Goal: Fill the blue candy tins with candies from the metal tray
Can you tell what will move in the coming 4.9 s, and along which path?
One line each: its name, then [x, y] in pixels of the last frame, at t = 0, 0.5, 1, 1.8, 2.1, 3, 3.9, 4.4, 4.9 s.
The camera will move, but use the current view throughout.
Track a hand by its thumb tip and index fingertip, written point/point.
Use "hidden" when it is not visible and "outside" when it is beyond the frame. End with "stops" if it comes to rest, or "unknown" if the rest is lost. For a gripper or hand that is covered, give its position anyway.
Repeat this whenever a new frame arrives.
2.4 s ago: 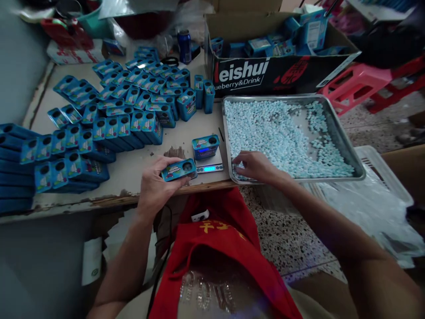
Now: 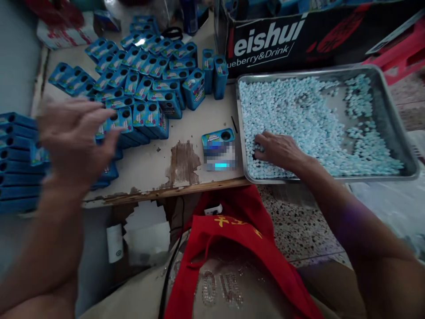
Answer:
blue candy tin: [218, 142] [223, 132] [273, 117] [250, 119] [219, 140] stops
handful of pale blue candies: hidden [287, 125] [314, 101] [321, 108] hidden hidden hidden hidden hidden
left hand: [149, 141]/[134, 123] [228, 139]/[222, 123] [269, 129]/[277, 109] [253, 131]/[248, 111] [226, 147]/[214, 131] [186, 154]/[176, 141] [200, 155]/[189, 137] [191, 154]/[183, 140] [186, 147]/[176, 133]
right hand: [256, 152]/[255, 147] [293, 107]/[284, 122] [342, 42]/[302, 66] [318, 91]/[318, 89] [282, 136]/[287, 132] [240, 129]/[242, 126] [231, 141]/[223, 142] [263, 164]/[255, 150] [267, 145]/[271, 143]

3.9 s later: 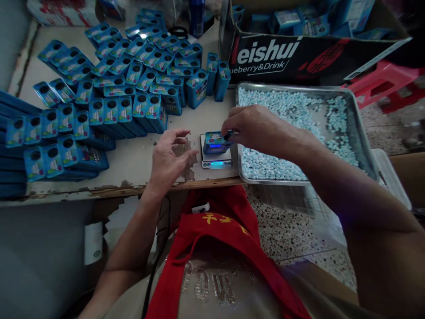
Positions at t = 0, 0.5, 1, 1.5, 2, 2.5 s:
left hand: [199, 151]/[189, 133] [190, 151]/[182, 136] [185, 143]/[176, 128] [185, 150]/[179, 139] stops
right hand: [230, 140]/[223, 140] [255, 166]/[248, 153] [260, 148]/[264, 147] [229, 139]/[230, 138] [254, 139]/[249, 129] [264, 150]/[262, 148]

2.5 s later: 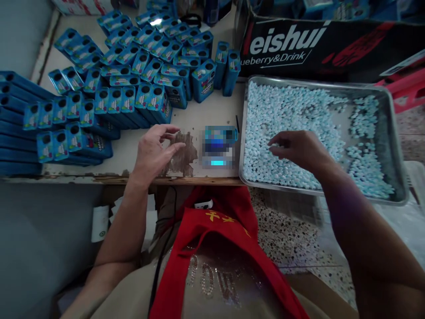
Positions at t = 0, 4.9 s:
left hand: [183, 145]/[179, 131] [140, 136]/[141, 129]

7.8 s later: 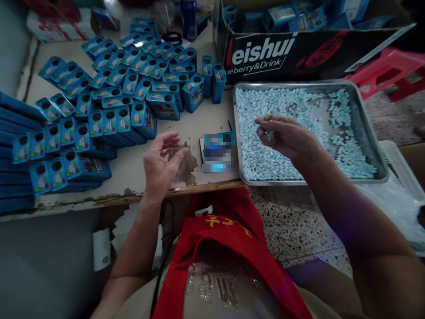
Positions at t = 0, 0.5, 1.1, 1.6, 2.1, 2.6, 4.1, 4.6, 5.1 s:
blue candy tin: [142, 118] [142, 118] [142, 118] [142, 118] [142, 118] [142, 118] [150, 131] [216, 145] [222, 143]
handful of pale blue candies: [267, 133] [251, 133] [232, 132] hidden hidden hidden hidden hidden hidden
left hand: [187, 150]/[178, 136] [191, 152]/[183, 136] [195, 153]/[189, 137] stops
right hand: [255, 125]/[258, 124] [228, 129]/[235, 120] [227, 146]/[225, 137] [267, 133]/[271, 119] [240, 129]/[248, 133] [221, 136]/[229, 138] [159, 131]/[164, 130] [220, 144]/[220, 149] [268, 144]/[267, 142]

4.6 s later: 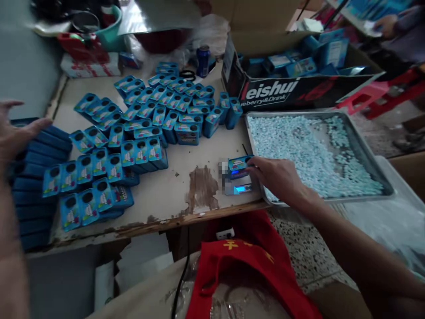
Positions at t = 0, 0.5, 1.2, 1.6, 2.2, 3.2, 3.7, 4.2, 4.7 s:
blue candy tin: [240, 167] [246, 165] [246, 165] [246, 165] [249, 160] [257, 156] [247, 166] stops
handful of pale blue candies: hidden hidden [304, 155] [297, 165] [298, 149] [302, 144] [300, 155] hidden hidden
right hand: [245, 166]/[243, 170] [286, 164]/[285, 163] [299, 145]/[304, 150] [285, 158]/[285, 158] [288, 139]/[290, 145] [302, 136]/[311, 136] [287, 150]/[290, 148] [291, 149]/[292, 146] [291, 148]/[291, 144]

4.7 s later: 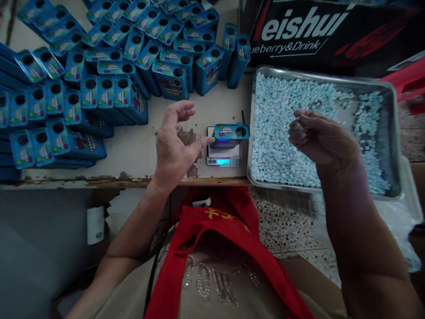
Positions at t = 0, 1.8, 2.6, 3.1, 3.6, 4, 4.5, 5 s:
blue candy tin: [230, 135] outside hidden hidden outside stops
blue candy tin: [129, 98] [129, 98] [142, 117] [227, 141] [230, 136] [230, 136] [230, 136] [234, 133]
left hand: [217, 137]/[193, 106] outside unknown
right hand: [294, 122]/[296, 116] [214, 131]/[213, 129] [155, 116]/[158, 120] [231, 141]/[232, 144] [258, 159]/[261, 136] [266, 146]/[269, 152] [298, 123]/[295, 131] [287, 119]/[279, 130]

